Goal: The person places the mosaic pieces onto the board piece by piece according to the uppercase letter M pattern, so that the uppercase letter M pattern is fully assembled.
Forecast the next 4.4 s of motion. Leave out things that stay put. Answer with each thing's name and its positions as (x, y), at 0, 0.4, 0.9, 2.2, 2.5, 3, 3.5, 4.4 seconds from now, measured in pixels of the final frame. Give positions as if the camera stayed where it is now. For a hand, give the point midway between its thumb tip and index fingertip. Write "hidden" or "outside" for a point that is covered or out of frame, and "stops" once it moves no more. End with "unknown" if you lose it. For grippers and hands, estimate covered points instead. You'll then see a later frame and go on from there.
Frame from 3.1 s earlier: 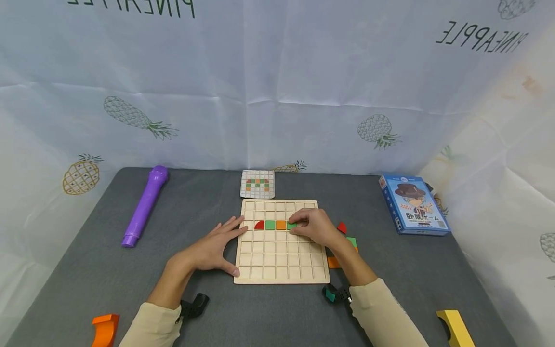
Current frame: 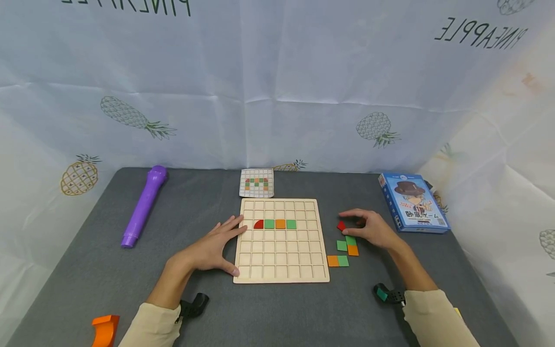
red quarter-circle tile: (342, 227) (342, 227) (341, 226) (335, 221) (325, 222) (310, 223) (303, 224) (302, 224)
right hand: (343, 225) (342, 227) (341, 228) (334, 224) (324, 224) (307, 226) (300, 229) (298, 229)

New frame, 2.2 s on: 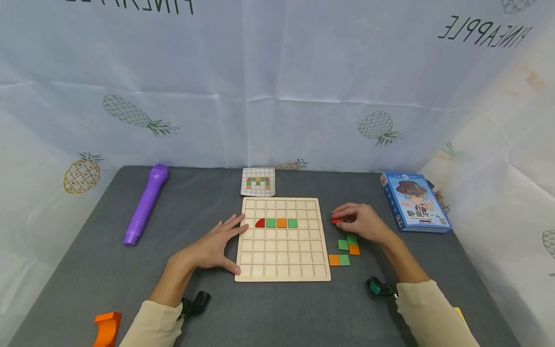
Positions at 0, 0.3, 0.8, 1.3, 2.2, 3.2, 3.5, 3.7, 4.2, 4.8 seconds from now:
red quarter-circle tile: (336, 221) (327, 221) (311, 222) (304, 223) stops
right hand: (335, 223) (326, 223) (308, 225) (301, 228) (299, 229) (300, 228) (300, 228) (306, 223) (326, 219) (351, 227)

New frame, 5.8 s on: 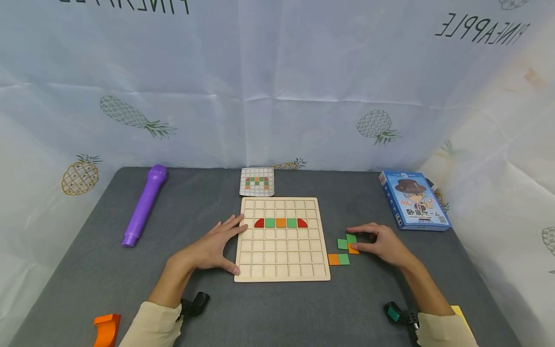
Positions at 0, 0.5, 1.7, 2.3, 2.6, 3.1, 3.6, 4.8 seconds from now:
green square tile: (351, 238) (352, 239) (346, 226) (326, 226) (315, 225) (295, 226) (276, 231) (259, 233)
right hand: (352, 240) (352, 242) (346, 230) (326, 228) (314, 229) (294, 230) (274, 234) (257, 237)

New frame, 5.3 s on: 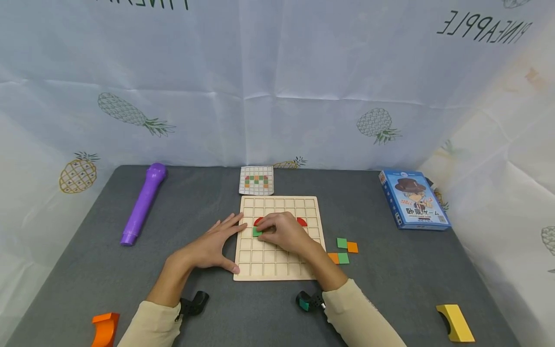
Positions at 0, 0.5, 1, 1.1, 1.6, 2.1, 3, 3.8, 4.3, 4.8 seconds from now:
right hand: (255, 237) (256, 239) (256, 239) (256, 239) (259, 237) (277, 235) (338, 235) (349, 244) (349, 246) (349, 248)

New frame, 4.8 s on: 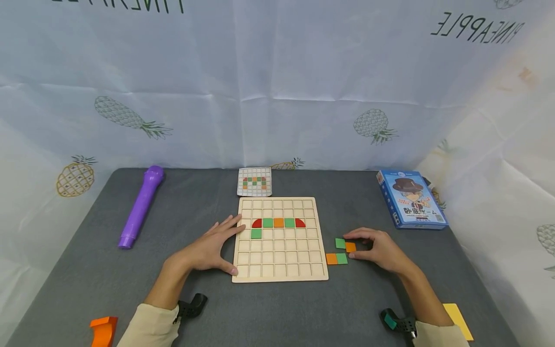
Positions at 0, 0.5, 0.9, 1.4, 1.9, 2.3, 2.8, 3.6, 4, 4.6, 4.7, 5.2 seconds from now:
orange square tile: (350, 247) (351, 248) (351, 243) (346, 235) (329, 229) (308, 232) (283, 240) (260, 245) (258, 245) stops
right hand: (347, 249) (348, 249) (349, 247) (345, 239) (327, 233) (307, 237) (281, 244) (257, 250) (255, 249) (253, 249) stops

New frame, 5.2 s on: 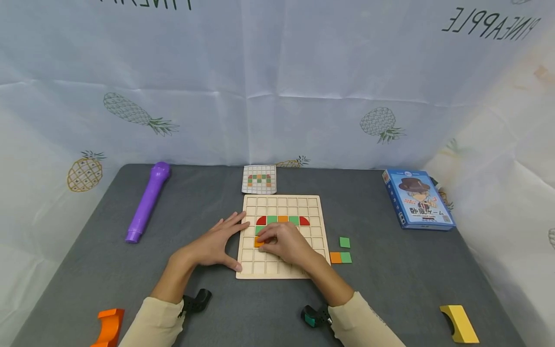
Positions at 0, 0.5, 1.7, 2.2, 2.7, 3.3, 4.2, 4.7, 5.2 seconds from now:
right hand: (256, 249) (257, 249) (291, 242) (321, 242) (338, 245) (344, 248) (341, 252) stops

